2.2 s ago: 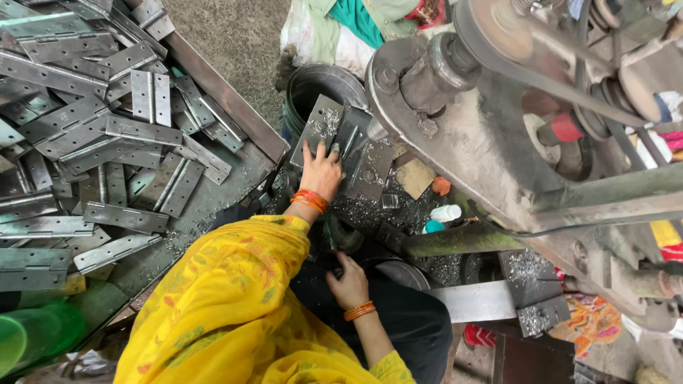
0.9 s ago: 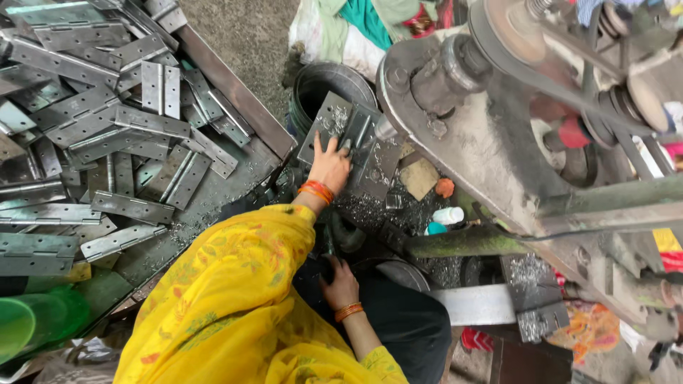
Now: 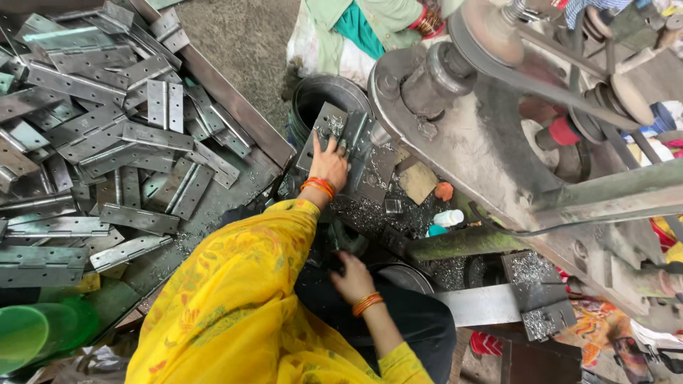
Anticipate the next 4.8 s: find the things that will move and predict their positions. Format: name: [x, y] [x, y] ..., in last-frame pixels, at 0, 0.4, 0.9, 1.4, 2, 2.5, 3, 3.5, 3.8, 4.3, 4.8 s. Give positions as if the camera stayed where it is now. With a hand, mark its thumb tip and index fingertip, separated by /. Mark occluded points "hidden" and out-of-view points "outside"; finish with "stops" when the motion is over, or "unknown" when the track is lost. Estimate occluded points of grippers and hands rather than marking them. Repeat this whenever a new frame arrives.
steel butt hinge: [353, 137] [341, 184] [351, 205] [338, 177] [343, 170] [347, 160] [348, 154] [349, 155] [354, 143] stops
left hand: [348, 162]/[345, 149] [328, 209]/[327, 196] [334, 195]/[328, 185] [330, 165]/[327, 152] [340, 196]/[335, 179] [342, 182]/[337, 170] [338, 179]/[335, 175] [343, 181]/[340, 172] [347, 168]/[345, 163] [344, 176]/[342, 168] [352, 166]/[348, 158]
right hand: [330, 269]/[336, 248] [335, 260]/[339, 240] [364, 232]/[372, 214] [361, 212]/[363, 197] [328, 279]/[335, 250] [339, 265]/[343, 242] [333, 273]/[339, 247] [330, 279]/[334, 258] [335, 266]/[342, 243] [338, 262]/[342, 240] [333, 276]/[338, 257]

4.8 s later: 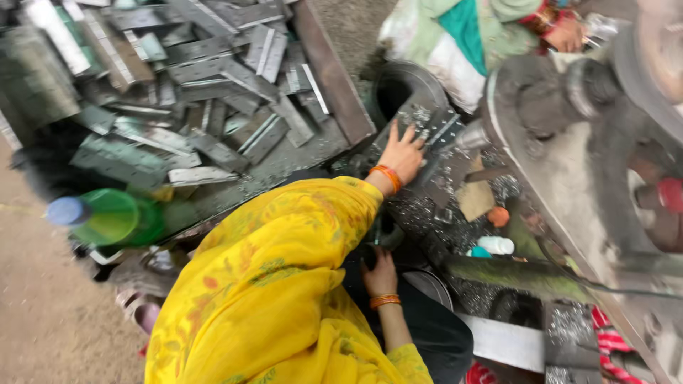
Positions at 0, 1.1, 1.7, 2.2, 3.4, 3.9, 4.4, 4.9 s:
steel butt hinge: [440, 139] [443, 125] [443, 125] [443, 125] [443, 125] hidden hidden hidden
steel butt hinge: [259, 137] [266, 135] [411, 168] [415, 160] [425, 145] [429, 145] [440, 131] [413, 169]
metal lever with black knob: [376, 235] [375, 214] [382, 215] [381, 222] [380, 221] [381, 228] [374, 231] [380, 220]
left hand: [419, 163]/[416, 153] [254, 133]/[248, 115] [396, 174]/[396, 162] [388, 182]/[396, 167] [409, 166]/[410, 160] [408, 171]/[404, 164] [415, 155]/[415, 146] [386, 193]/[386, 183]
right hand: [363, 262]/[373, 246] [377, 247]/[383, 232] [373, 243]/[382, 227] [364, 254]/[377, 237] [373, 252]/[383, 234] [373, 256]/[382, 238] [360, 261]/[369, 242] [373, 245]/[381, 228]

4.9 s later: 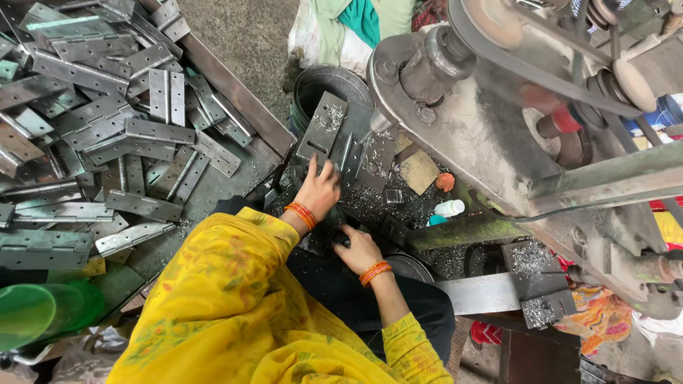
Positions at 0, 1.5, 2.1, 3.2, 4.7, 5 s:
steel butt hinge: [344, 162] [346, 160] [348, 145] [358, 128] [358, 118] [358, 118]
steel butt hinge: [182, 176] [182, 176] [182, 176] [182, 176] [209, 180] [207, 159]
left hand: [333, 192]/[332, 182] [336, 187]/[338, 169] [338, 168]/[337, 165] [349, 162]/[344, 153] [219, 185]/[195, 172] [216, 165]/[197, 150]

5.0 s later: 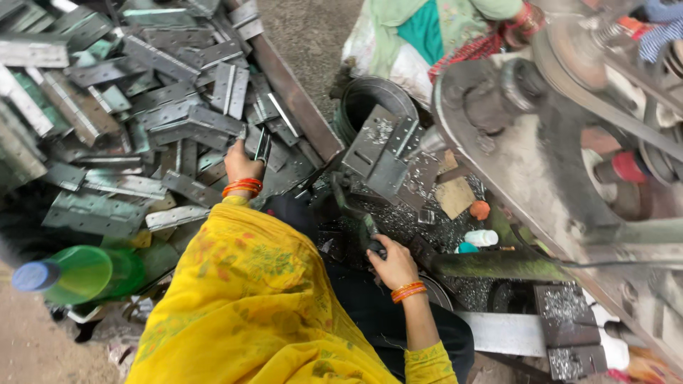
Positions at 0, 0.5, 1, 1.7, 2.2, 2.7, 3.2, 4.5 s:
steel butt hinge: [256, 149] [385, 168] [391, 160] [394, 152] [399, 141] [401, 146] [403, 143] [396, 196]
metal lever with black knob: [365, 221] [371, 223] [368, 227] [368, 234] [367, 227] [367, 238] [357, 251] [369, 238]
left hand: [260, 155]/[244, 139] [370, 171]/[376, 157] [370, 194]/[375, 176] [377, 176]/[375, 170] [379, 171]/[381, 165] [387, 180]/[384, 164] [386, 169]/[382, 160] [378, 182]/[373, 174]
right hand: [368, 252]/[374, 236] [367, 247]/[375, 230] [364, 253]/[371, 236] [359, 264]/[367, 243] [366, 258]/[373, 239] [358, 266]/[367, 246] [345, 278]/[352, 255] [403, 222]/[419, 208]

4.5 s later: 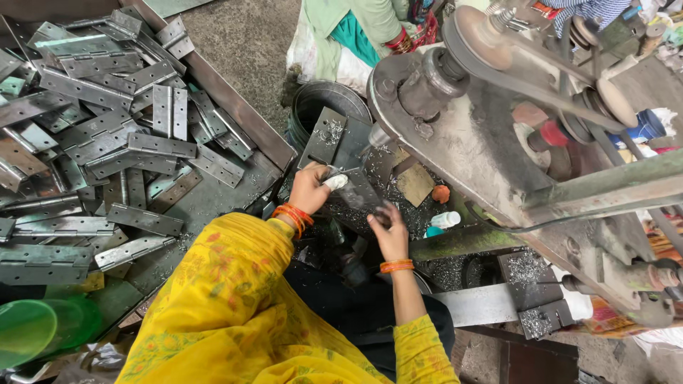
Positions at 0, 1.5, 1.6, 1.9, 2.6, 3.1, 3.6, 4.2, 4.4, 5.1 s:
steel butt hinge: [356, 192] [351, 150] [349, 148] [350, 147] [349, 140] [353, 137] [359, 125] stops
steel butt hinge: [217, 166] [217, 166] [217, 166] [217, 166] [217, 166] [217, 166] [241, 161] [267, 153] [350, 159] [349, 156]
metal lever with black knob: [341, 238] [338, 227] [336, 234] [333, 239] [337, 235] [335, 249] [336, 228] [337, 219] [338, 218] [338, 225]
left hand: [339, 182]/[333, 175] [344, 183]/[337, 176] [337, 178]/[335, 174] [337, 177]/[336, 170] [346, 179]/[340, 168] [348, 172]/[345, 167] [249, 170]/[252, 165] [259, 167]/[271, 160] [327, 174]/[337, 167] [332, 188]/[343, 180]
right hand: [370, 217]/[384, 201] [338, 260]/[343, 240] [333, 270]/[338, 246] [329, 274]/[334, 251] [332, 268]/[339, 244] [328, 282]/[330, 263] [344, 253]/[347, 236] [339, 249]/[344, 235] [339, 248]/[344, 231] [337, 258]/[341, 238]

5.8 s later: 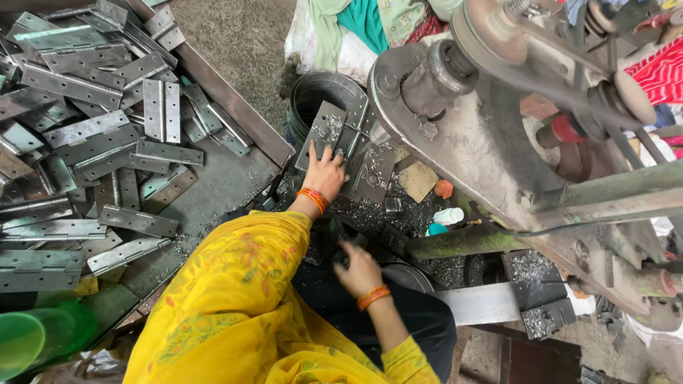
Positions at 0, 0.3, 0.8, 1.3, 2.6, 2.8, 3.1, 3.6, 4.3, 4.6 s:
steel butt hinge: [347, 147] [351, 148] [348, 154] [351, 146] [345, 158] [340, 179] [338, 183] [370, 192] [346, 166] [348, 164]
metal lever with black knob: [338, 234] [339, 235] [332, 251] [338, 243] [335, 235] [334, 232] [333, 232] [338, 242] [339, 236] [335, 245]
left hand: [339, 175]/[337, 170] [340, 174]/[338, 166] [343, 184]/[340, 178] [344, 171]/[343, 168] [338, 190]/[334, 184] [329, 209]/[327, 201] [336, 203]/[337, 192] [354, 175]/[355, 162] [339, 194]/[340, 176] [336, 193]/[338, 182]
right hand: [336, 267]/[340, 245] [333, 269]/[338, 246] [326, 281]/[332, 258] [333, 271]/[339, 248] [337, 262]/[343, 241] [332, 259]/[338, 239] [331, 256]/[342, 232] [381, 205]/[390, 196] [339, 268]/[349, 239] [329, 281]/[336, 256]

